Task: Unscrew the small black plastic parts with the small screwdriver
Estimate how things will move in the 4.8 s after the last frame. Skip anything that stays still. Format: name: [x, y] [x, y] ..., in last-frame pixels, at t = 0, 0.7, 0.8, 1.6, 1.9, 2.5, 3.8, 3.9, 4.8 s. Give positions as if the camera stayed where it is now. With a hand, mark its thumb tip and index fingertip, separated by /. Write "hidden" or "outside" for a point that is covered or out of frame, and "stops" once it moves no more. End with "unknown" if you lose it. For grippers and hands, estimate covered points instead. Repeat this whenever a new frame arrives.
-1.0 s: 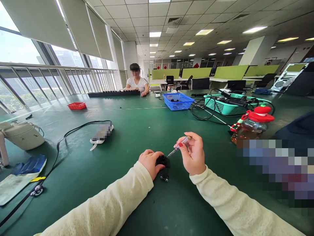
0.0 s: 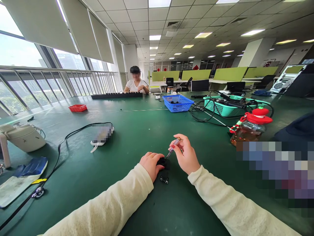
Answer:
small clear-handled screwdriver: [173, 148] [170, 151] [170, 151] [181, 146] [181, 146] [181, 147] stops
black plastic housing: [163, 163] [163, 162] [164, 162] [163, 163] [163, 163] hidden [90, 159] stops
black plastic part with metal contacts: [164, 178] [164, 178] [164, 178] [164, 178] hidden hidden [87, 151] [87, 152] [86, 154]
left hand: [161, 166]/[164, 157] [161, 164]/[164, 157] [161, 164]/[164, 157] [148, 163]/[150, 156] [170, 176]/[164, 153] [139, 171]/[144, 163] [83, 151]/[87, 147] unknown
right hand: [174, 144]/[175, 138] [170, 151]/[169, 144] [170, 151]/[170, 144] [185, 143]/[189, 136] [185, 143]/[188, 136] [185, 143]/[187, 137] [184, 143]/[186, 137] stops

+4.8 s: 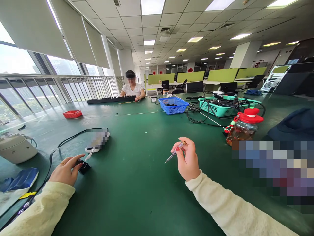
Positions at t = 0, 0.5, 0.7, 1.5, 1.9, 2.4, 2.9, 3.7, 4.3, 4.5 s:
left hand: [79, 160]/[84, 156] [82, 161]/[87, 158] [83, 161]/[88, 159] [82, 162]/[86, 158] [82, 163]/[86, 160] [82, 162]/[86, 158] [84, 164]/[89, 159] [68, 172]/[69, 168] [84, 166]/[90, 161] [84, 167]/[90, 161]

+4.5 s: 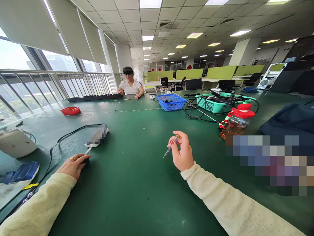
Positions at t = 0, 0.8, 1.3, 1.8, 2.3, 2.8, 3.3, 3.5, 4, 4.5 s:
small clear-handled screwdriver: [170, 147] [170, 147] [170, 147] [174, 141] [175, 144] [172, 148] [170, 147] [170, 147] [171, 139] [163, 129]
black plastic housing: [85, 161] [82, 162] [94, 156] [162, 166] [157, 159] stops
left hand: [84, 161]/[89, 156] [82, 162]/[86, 155] [94, 157]/[96, 151] [160, 169]/[163, 161] [157, 162]/[158, 152] [157, 162]/[158, 153] stops
right hand: [172, 141]/[173, 134] [172, 141]/[173, 134] [172, 141]/[173, 134] [173, 135]/[176, 136] [174, 133]/[178, 141] [172, 136]/[172, 146] [170, 136]/[172, 144] [168, 136]/[172, 144] [171, 126]/[174, 135] [164, 119]/[165, 127]

